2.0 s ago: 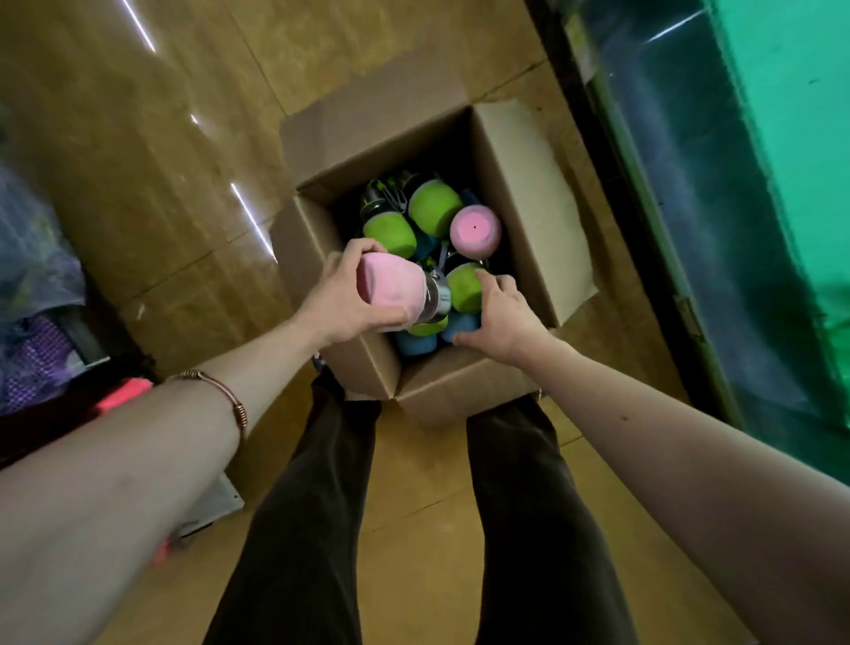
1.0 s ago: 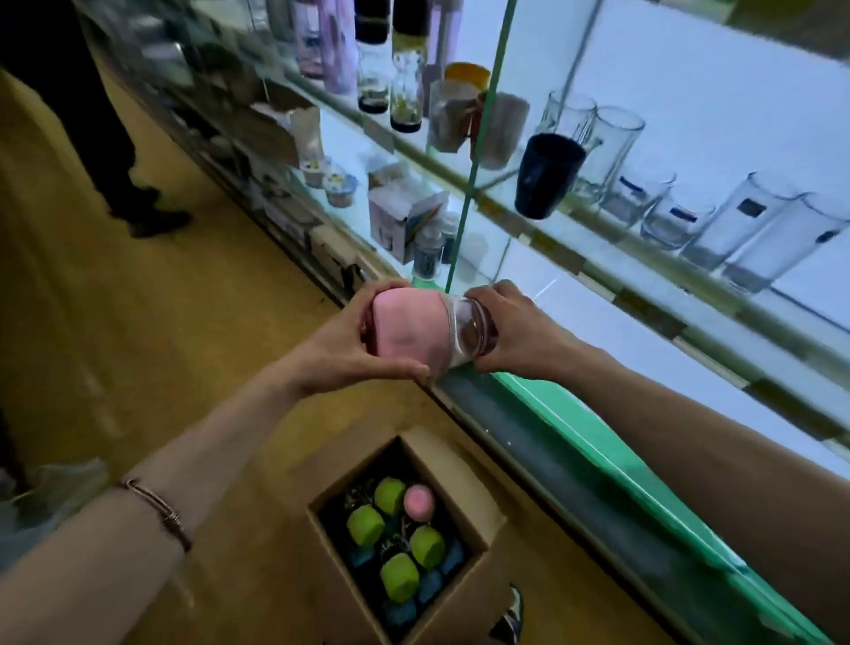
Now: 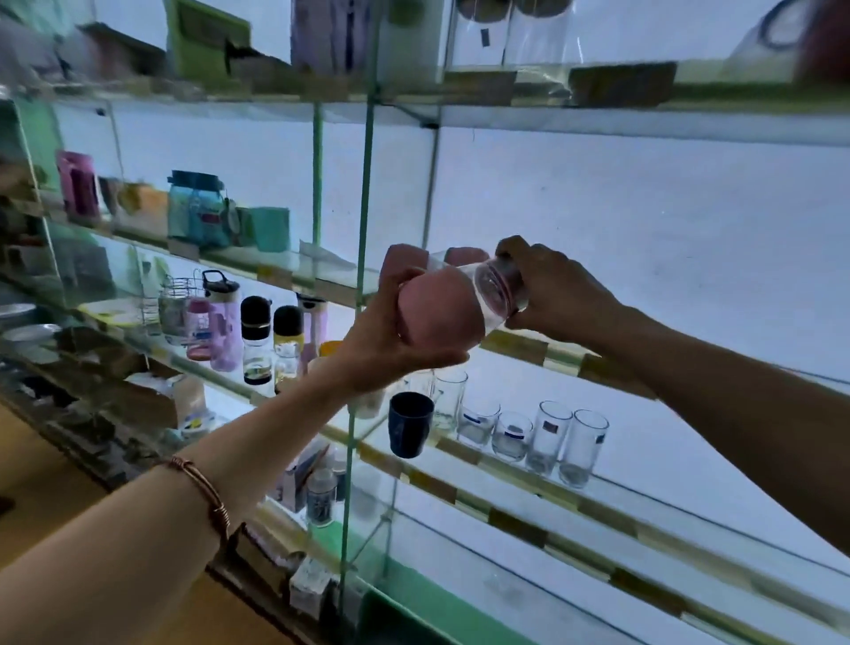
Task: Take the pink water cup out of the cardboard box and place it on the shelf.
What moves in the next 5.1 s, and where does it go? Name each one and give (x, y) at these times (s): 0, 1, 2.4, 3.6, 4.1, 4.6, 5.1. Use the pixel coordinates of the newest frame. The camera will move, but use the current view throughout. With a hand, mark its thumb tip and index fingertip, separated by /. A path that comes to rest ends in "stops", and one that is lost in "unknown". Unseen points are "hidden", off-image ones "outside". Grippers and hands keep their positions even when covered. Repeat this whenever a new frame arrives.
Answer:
pink-sleeved glass water cup: (458, 303) (515, 288) (531, 289) stops
left hand: (465, 357)/(428, 272) (518, 301)/(522, 255) (483, 322)/(490, 301) outside outside outside outside
right hand: (501, 314)/(497, 255) (546, 297)/(540, 268) (526, 316)/(523, 285) (288, 641)/(267, 601) outside outside outside

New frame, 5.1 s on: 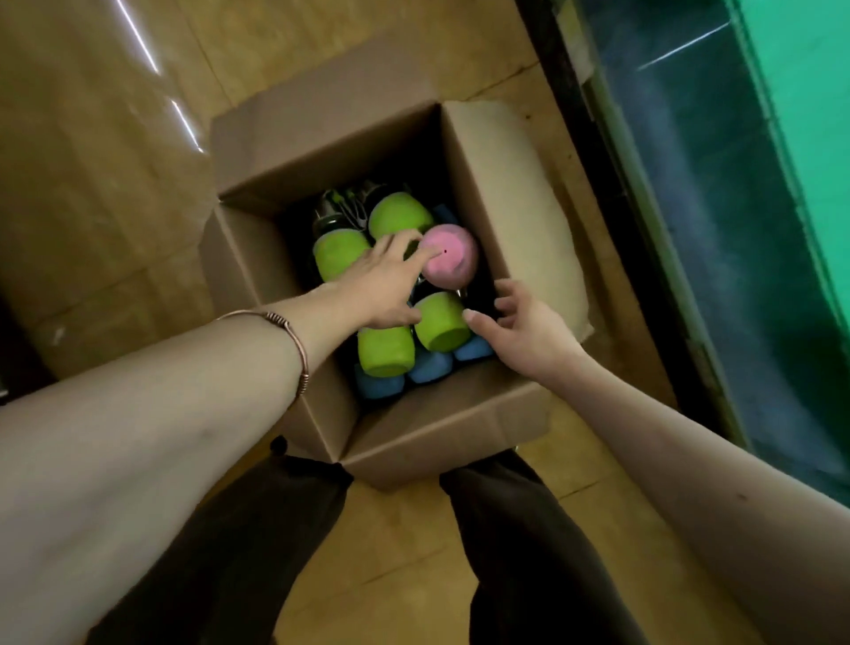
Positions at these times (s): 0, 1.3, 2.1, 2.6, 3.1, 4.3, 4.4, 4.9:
pink-sleeved glass water cup: (446, 257) (413, 317) hidden hidden hidden hidden hidden hidden
left hand: (419, 311)/(436, 240) (407, 353)/(392, 252) unknown
right hand: (463, 311)/(494, 279) (452, 390)/(483, 260) unknown

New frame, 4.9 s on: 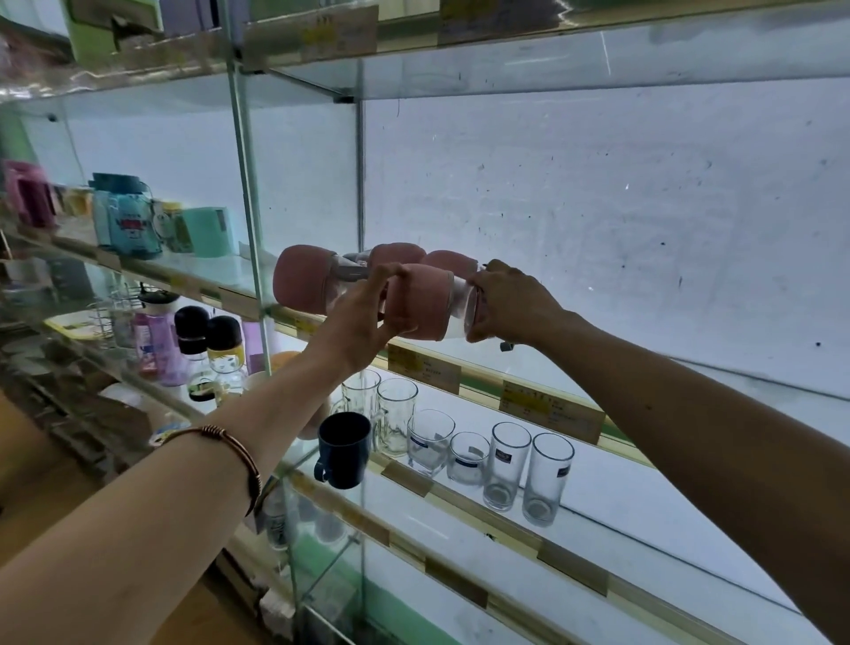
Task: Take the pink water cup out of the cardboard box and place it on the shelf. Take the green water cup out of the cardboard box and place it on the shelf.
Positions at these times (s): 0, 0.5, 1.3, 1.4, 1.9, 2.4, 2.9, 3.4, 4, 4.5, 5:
left hand: (413, 321)/(406, 269) (392, 339)/(386, 302) outside outside outside outside outside outside outside outside outside
right hand: (465, 335)/(467, 281) (461, 336)/(464, 286) outside/(323, 612) outside outside outside outside outside outside outside outside

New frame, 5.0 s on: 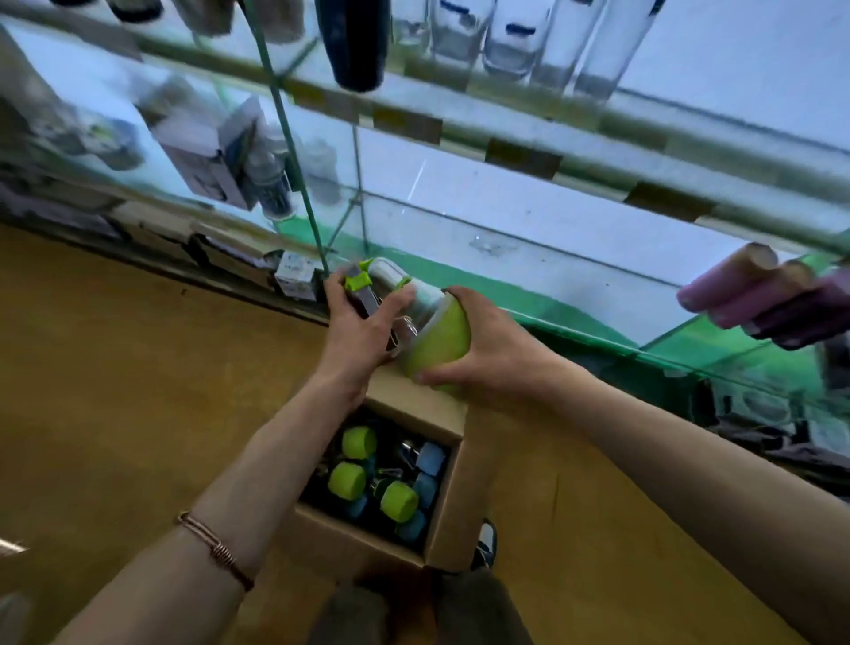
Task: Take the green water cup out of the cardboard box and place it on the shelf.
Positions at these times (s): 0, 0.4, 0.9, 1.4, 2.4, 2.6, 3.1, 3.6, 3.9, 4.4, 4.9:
green-sleeved glass water cup: (416, 319) (444, 88) outside hidden outside outside outside outside stops
left hand: (408, 288)/(370, 266) outside unknown
right hand: (412, 377)/(440, 288) (431, 190)/(502, 12) outside unknown

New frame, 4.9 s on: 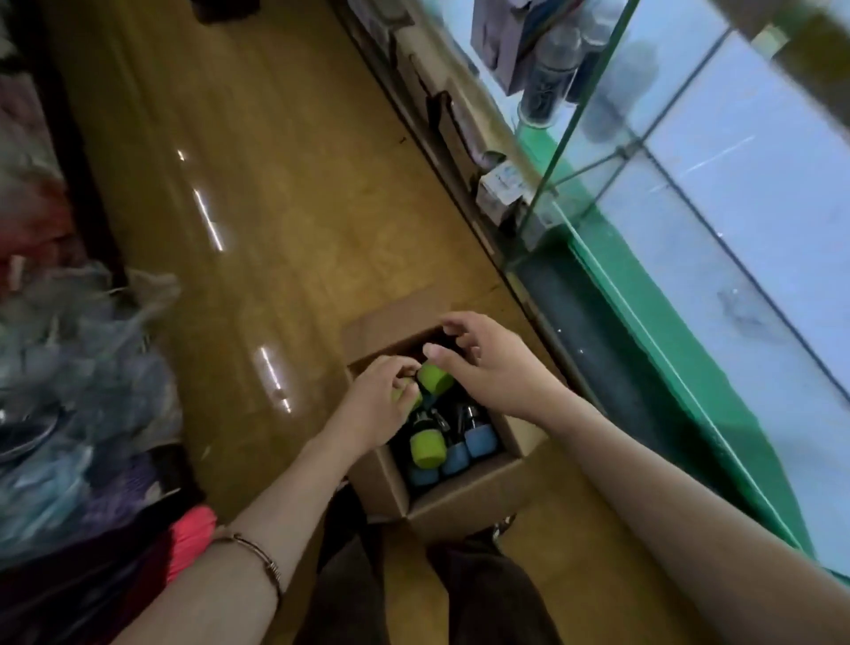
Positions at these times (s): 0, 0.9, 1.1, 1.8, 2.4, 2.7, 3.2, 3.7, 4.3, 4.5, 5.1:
green-sleeved glass water cup: (426, 443) (426, 443) (426, 443) (430, 441) (439, 432) (446, 428) (450, 404) hidden hidden hidden hidden
left hand: (417, 380)/(421, 363) (421, 427)/(410, 411) (429, 425)/(410, 418) (441, 419)/(406, 420) (436, 412)/(429, 406) (441, 411)/(441, 402) (420, 405)/(449, 324) unknown
right hand: (424, 343)/(437, 310) (430, 437)/(453, 413) (438, 446)/(462, 423) (419, 457)/(448, 443) (434, 456)/(459, 425) (448, 467)/(471, 407) (428, 455)/(508, 365) unknown

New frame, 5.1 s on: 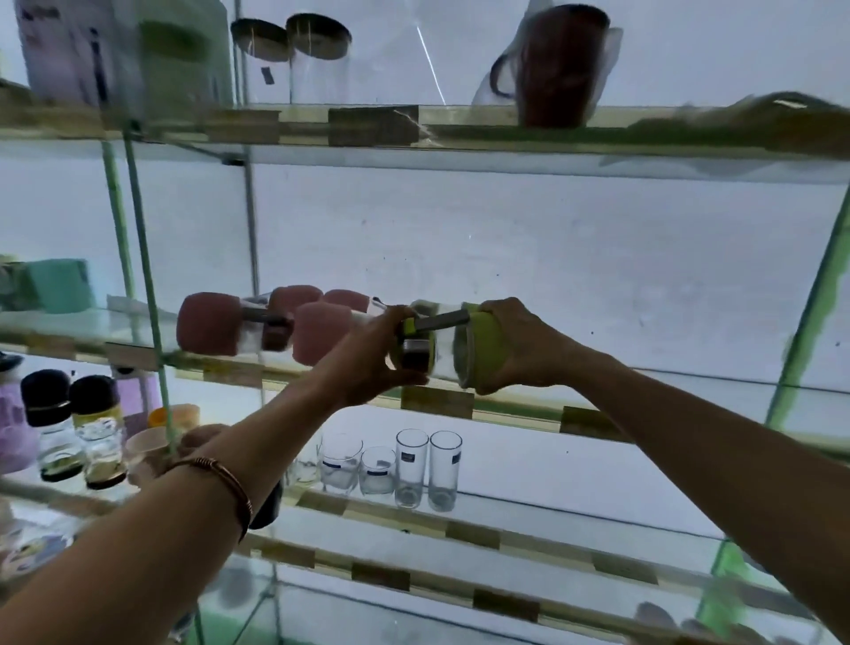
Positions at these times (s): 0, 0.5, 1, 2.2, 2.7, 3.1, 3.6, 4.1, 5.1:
green-sleeved glass water cup: (457, 346) (441, 346) (437, 348) (367, 407) hidden hidden hidden hidden hidden
left hand: (422, 379)/(418, 314) (404, 362)/(406, 325) (399, 369)/(391, 312) outside outside outside outside outside outside
right hand: (486, 392)/(482, 329) (445, 368)/(437, 304) (434, 376)/(464, 303) (181, 631)/(219, 559) outside outside outside outside outside

